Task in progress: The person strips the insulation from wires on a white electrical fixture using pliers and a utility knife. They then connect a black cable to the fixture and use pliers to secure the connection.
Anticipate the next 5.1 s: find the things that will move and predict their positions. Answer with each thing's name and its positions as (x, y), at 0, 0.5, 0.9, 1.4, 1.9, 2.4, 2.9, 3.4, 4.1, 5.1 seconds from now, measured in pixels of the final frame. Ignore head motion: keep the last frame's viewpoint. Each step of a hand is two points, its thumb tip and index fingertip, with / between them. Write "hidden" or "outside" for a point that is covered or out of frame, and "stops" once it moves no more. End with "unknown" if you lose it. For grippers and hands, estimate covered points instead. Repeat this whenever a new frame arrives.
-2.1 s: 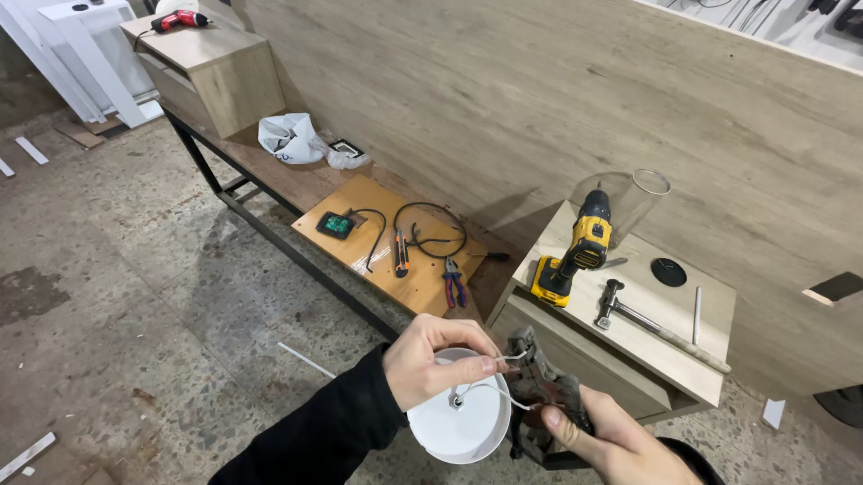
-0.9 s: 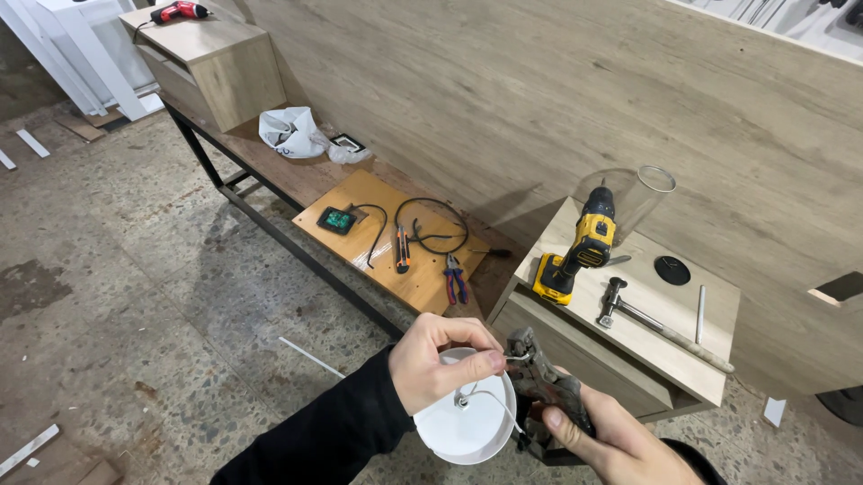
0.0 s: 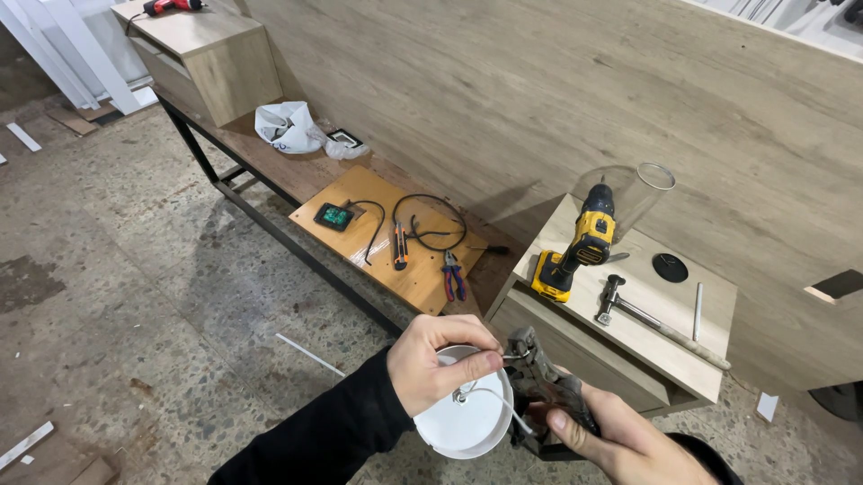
white lamp fixture with wires: (462, 407) (462, 402) (463, 405) (466, 406) (465, 408) (462, 411) (462, 411) (462, 408) (461, 412) (481, 419)
left hand: (496, 364)/(496, 363) (496, 365)/(500, 357) (498, 367)/(501, 361) (500, 369)/(503, 362) (499, 371)/(501, 365) (496, 372)/(500, 367) (493, 371)/(497, 367) (497, 367)/(501, 363) (496, 371)/(493, 369) (517, 378)/(520, 374)
right hand: (553, 418)/(540, 388) (557, 423)/(539, 374) (558, 423)/(541, 376) (559, 423)/(554, 377) (551, 424)/(538, 358) (546, 423)/(530, 353) (546, 425)/(542, 369) (553, 413)/(551, 360) (556, 394)/(544, 353) (564, 411)/(536, 386)

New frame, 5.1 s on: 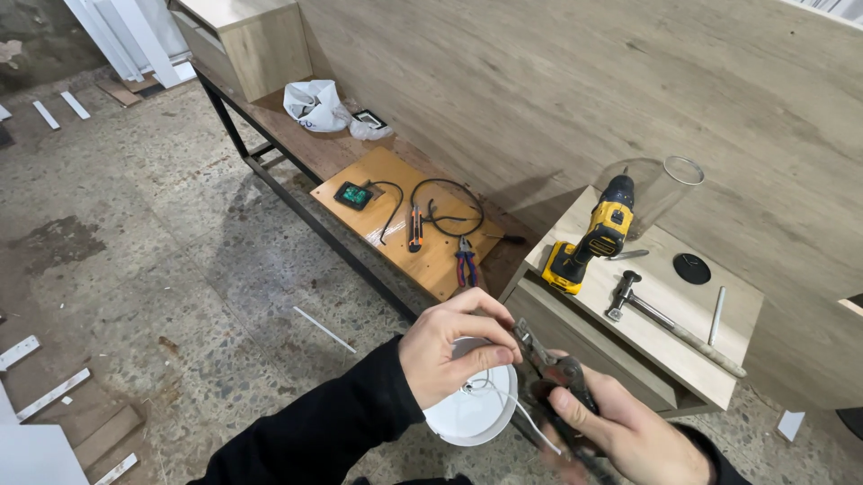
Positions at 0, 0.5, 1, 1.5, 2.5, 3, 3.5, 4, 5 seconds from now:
white lamp fixture with wires: (471, 396) (469, 405) (451, 408) (436, 396) (418, 426) (394, 406) (388, 383) (391, 391) (398, 384)
dark metal wire stripper pliers: (554, 377) (545, 376) (566, 361) (538, 393) (511, 412) (494, 420) (487, 408) (496, 396) (499, 403)
left hand: (510, 360)/(514, 357) (505, 371)/(512, 365) (475, 352)/(484, 354) (454, 340)/(446, 333) (449, 429)/(445, 400) (423, 397)/(419, 378) (422, 371)/(417, 350) (425, 376)/(423, 358) (433, 369)/(431, 356)
right hand: (557, 399)/(533, 373) (565, 388)/(534, 384) (580, 364)/(550, 352) (557, 413)/(541, 363) (514, 434)/(508, 388) (503, 446)/(503, 389) (502, 438)/(483, 382) (504, 429)/(508, 361) (505, 438)/(511, 372)

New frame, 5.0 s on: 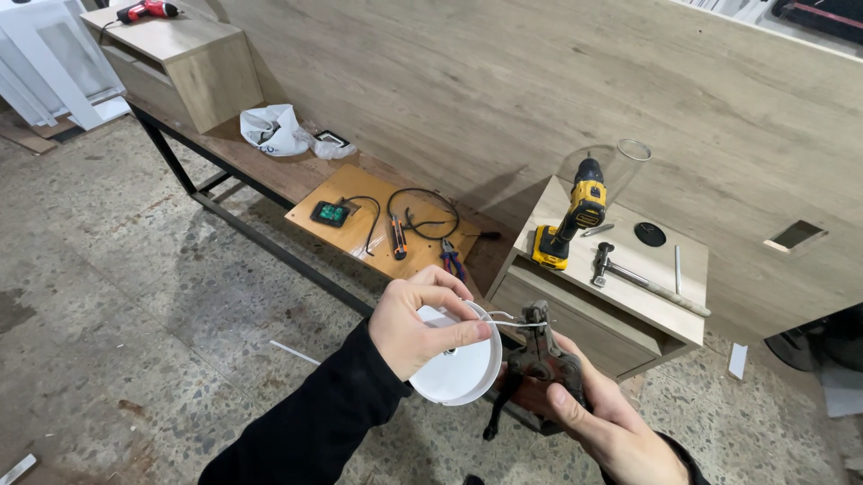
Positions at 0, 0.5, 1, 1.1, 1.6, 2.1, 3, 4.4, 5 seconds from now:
white lamp fixture with wires: (454, 358) (458, 356) (461, 355) (461, 355) (460, 354) (462, 354) (467, 356) (470, 382) (479, 378)
dark metal wire stripper pliers: (538, 364) (540, 362) (542, 362) (542, 362) (547, 361) (550, 361) (559, 360) (559, 357) (556, 363)
left hand: (486, 337)/(478, 328) (489, 335)/(482, 324) (490, 334)/(482, 326) (491, 333)/(483, 324) (490, 333)/(482, 324) (492, 335)/(484, 325) (497, 339)/(488, 328) (517, 365)/(518, 313) (517, 349)/(515, 335)
right hand: (553, 390)/(539, 337) (560, 382)/(541, 334) (562, 380)/(544, 332) (565, 380)/(546, 333) (559, 377)/(548, 333) (562, 377)/(549, 327) (566, 372)/(550, 320) (561, 367)/(544, 314) (557, 379)/(537, 332)

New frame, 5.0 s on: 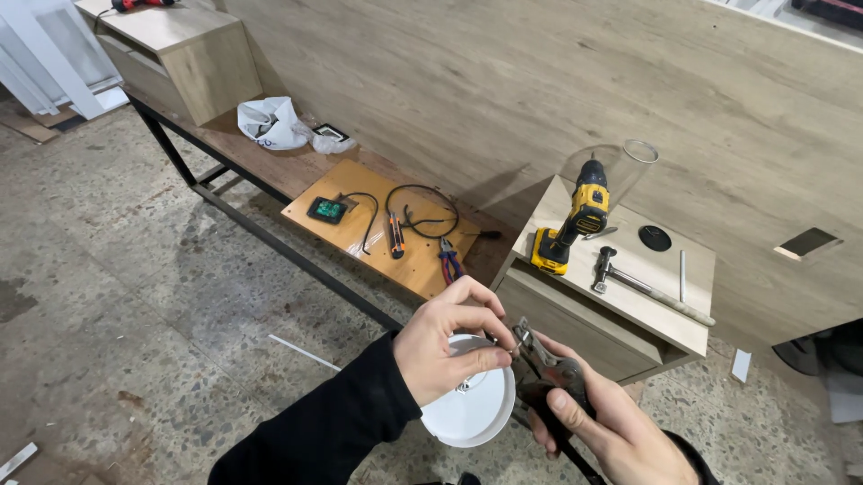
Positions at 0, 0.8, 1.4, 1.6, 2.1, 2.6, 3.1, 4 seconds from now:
white lamp fixture with wires: (468, 396) (451, 389) (388, 397) (360, 389) (356, 307) (370, 210) (363, 185) (341, 182)
dark metal wire stripper pliers: (550, 379) (535, 382) (533, 333) (511, 335) (454, 265) (440, 245) stops
left hand: (508, 366)/(507, 352) (490, 373)/(490, 359) (425, 385)/(427, 373) (398, 359)/(398, 350) (378, 273)/(381, 271) (390, 187)/(391, 183) (391, 180)/(394, 176) (367, 163)/(370, 162)
right hand: (551, 398)/(532, 345) (540, 400)/(520, 341) (545, 343)/(529, 304) (513, 343)/(507, 309) (441, 270)/(461, 267) (420, 177)/(412, 167) (402, 168)/(403, 158) (404, 196)/(401, 195)

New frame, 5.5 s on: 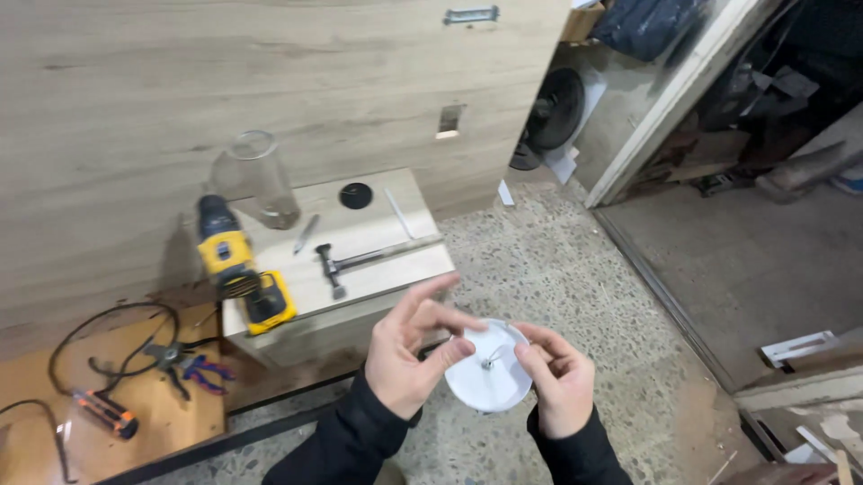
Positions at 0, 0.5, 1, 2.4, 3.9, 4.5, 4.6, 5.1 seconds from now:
white lamp fixture with wires: (489, 365) (588, 282) (610, 233) (559, 178) (518, 127) (533, 126) (533, 127) (503, 114)
left hand: (474, 345)/(456, 277) (609, 338)/(585, 269) (637, 252)/(623, 230) (585, 199)/(555, 181) (534, 136)/(503, 129) (554, 140)/(518, 133) (556, 140)/(521, 133) (520, 135)/(498, 119)
right hand: (522, 349)/(516, 330) (614, 266)/(597, 255) (643, 195)/(605, 200) (566, 162)/(570, 150) (551, 128)/(546, 109) (540, 75)/(534, 64) (534, 75)/(529, 63) (494, 55)/(487, 50)

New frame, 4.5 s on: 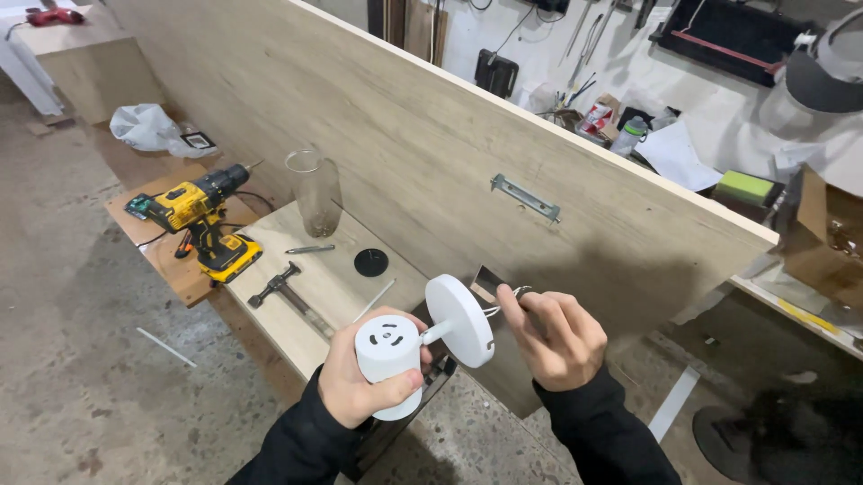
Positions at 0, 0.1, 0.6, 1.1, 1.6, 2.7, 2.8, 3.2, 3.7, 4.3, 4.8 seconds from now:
white lamp fixture with wires: (425, 339) (426, 341) (446, 304) (456, 294) (443, 299) (103, 407) (68, 388) (110, 273) (210, 271) (70, 208) (95, 198)
left hand: (413, 378)/(419, 333) (420, 381)/(421, 335) (446, 343)/(437, 303) (442, 319)/(442, 300) (431, 325)/(430, 307) (98, 441)/(92, 425) (57, 413)/(45, 399) (71, 285)/(67, 271) (124, 289)/(141, 271) (98, 198)/(108, 199) (123, 190)/(129, 195)
right hand: (528, 311)/(501, 286) (526, 305)/(499, 280) (521, 248)/(499, 233) (524, 242)/(506, 227) (513, 252)/(496, 240) (141, 360)/(127, 375) (123, 334)/(106, 344) (161, 261)/(146, 270) (234, 255)/(232, 258) (94, 198)/(101, 195) (87, 174)/(116, 174)

